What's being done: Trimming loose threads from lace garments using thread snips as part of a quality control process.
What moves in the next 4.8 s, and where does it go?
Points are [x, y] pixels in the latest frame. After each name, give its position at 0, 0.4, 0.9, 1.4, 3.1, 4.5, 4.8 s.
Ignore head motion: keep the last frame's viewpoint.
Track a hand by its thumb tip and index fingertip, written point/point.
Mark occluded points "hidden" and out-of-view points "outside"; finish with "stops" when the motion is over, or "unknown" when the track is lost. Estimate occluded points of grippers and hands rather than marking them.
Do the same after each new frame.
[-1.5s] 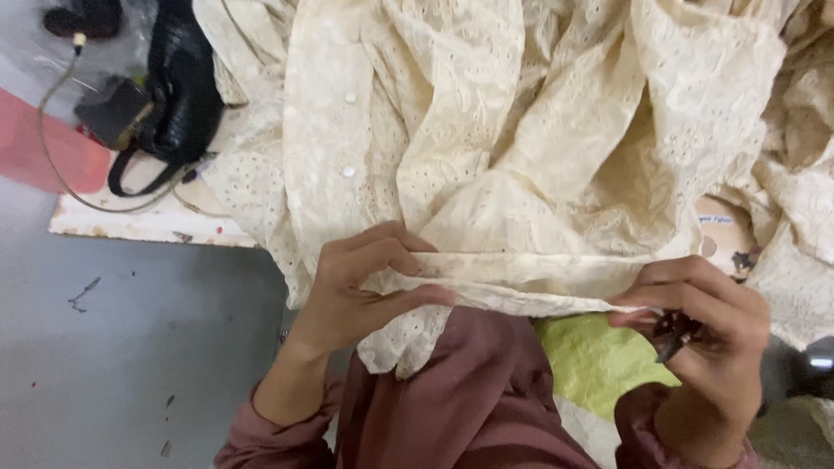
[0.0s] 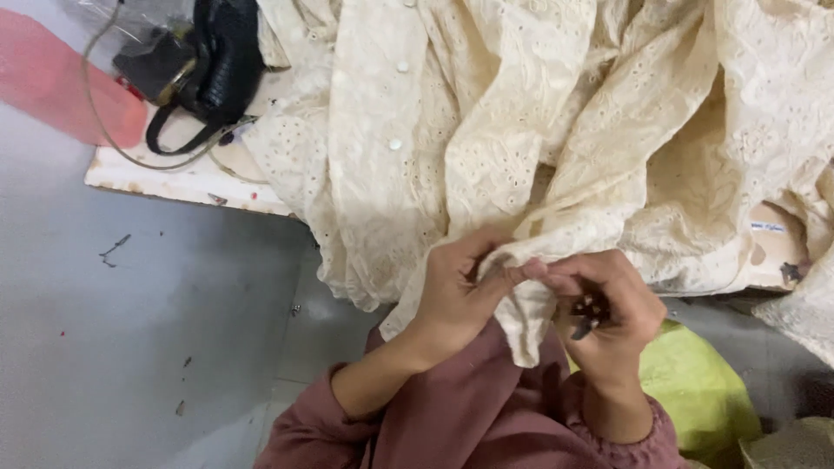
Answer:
cream lace buttoned garment: [541, 150] [552, 109] [562, 79] [581, 75] [592, 14] [582, 35] [582, 32]
dark metal thread snips: [588, 314] [690, 263] outside [742, 145] [749, 277] [675, 184] [676, 178]
left hand: [532, 255]/[525, 246] [460, 298]/[447, 309] [449, 156]/[433, 86] [449, 68]/[388, 22] [564, 127]/[582, 111] [523, 147]/[502, 213] [533, 154]/[507, 222]
right hand: [551, 260]/[560, 270] [649, 227]/[653, 234] outside [667, 96]/[677, 79] [638, 247]/[651, 247] [628, 190]/[685, 182] [639, 188]/[679, 165]

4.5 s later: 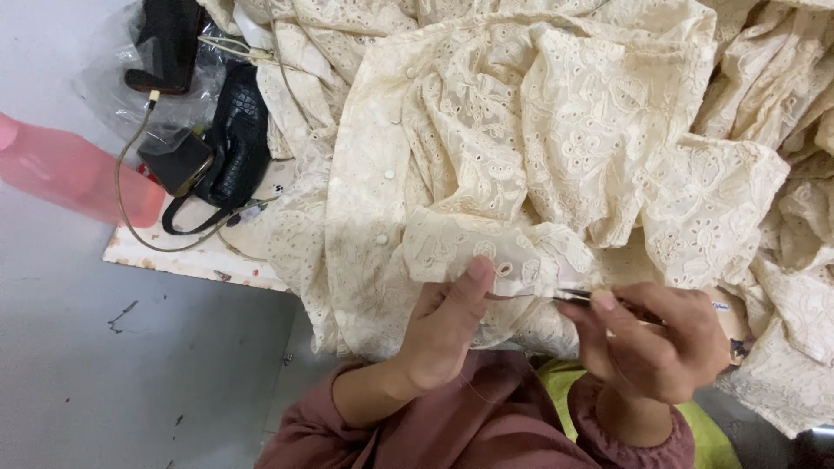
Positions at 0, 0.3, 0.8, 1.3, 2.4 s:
dark metal thread snips: [599, 302] [595, 304] [585, 302] [586, 302] [639, 298]
left hand: [480, 265]/[465, 319] [488, 271]/[469, 327] [499, 277]/[500, 312] [489, 287]/[508, 269] [552, 320]/[545, 290]
right hand: [566, 302]/[605, 304] [569, 309]/[596, 295] [558, 301]/[583, 293] [558, 303]/[580, 295] [578, 294]/[586, 285]

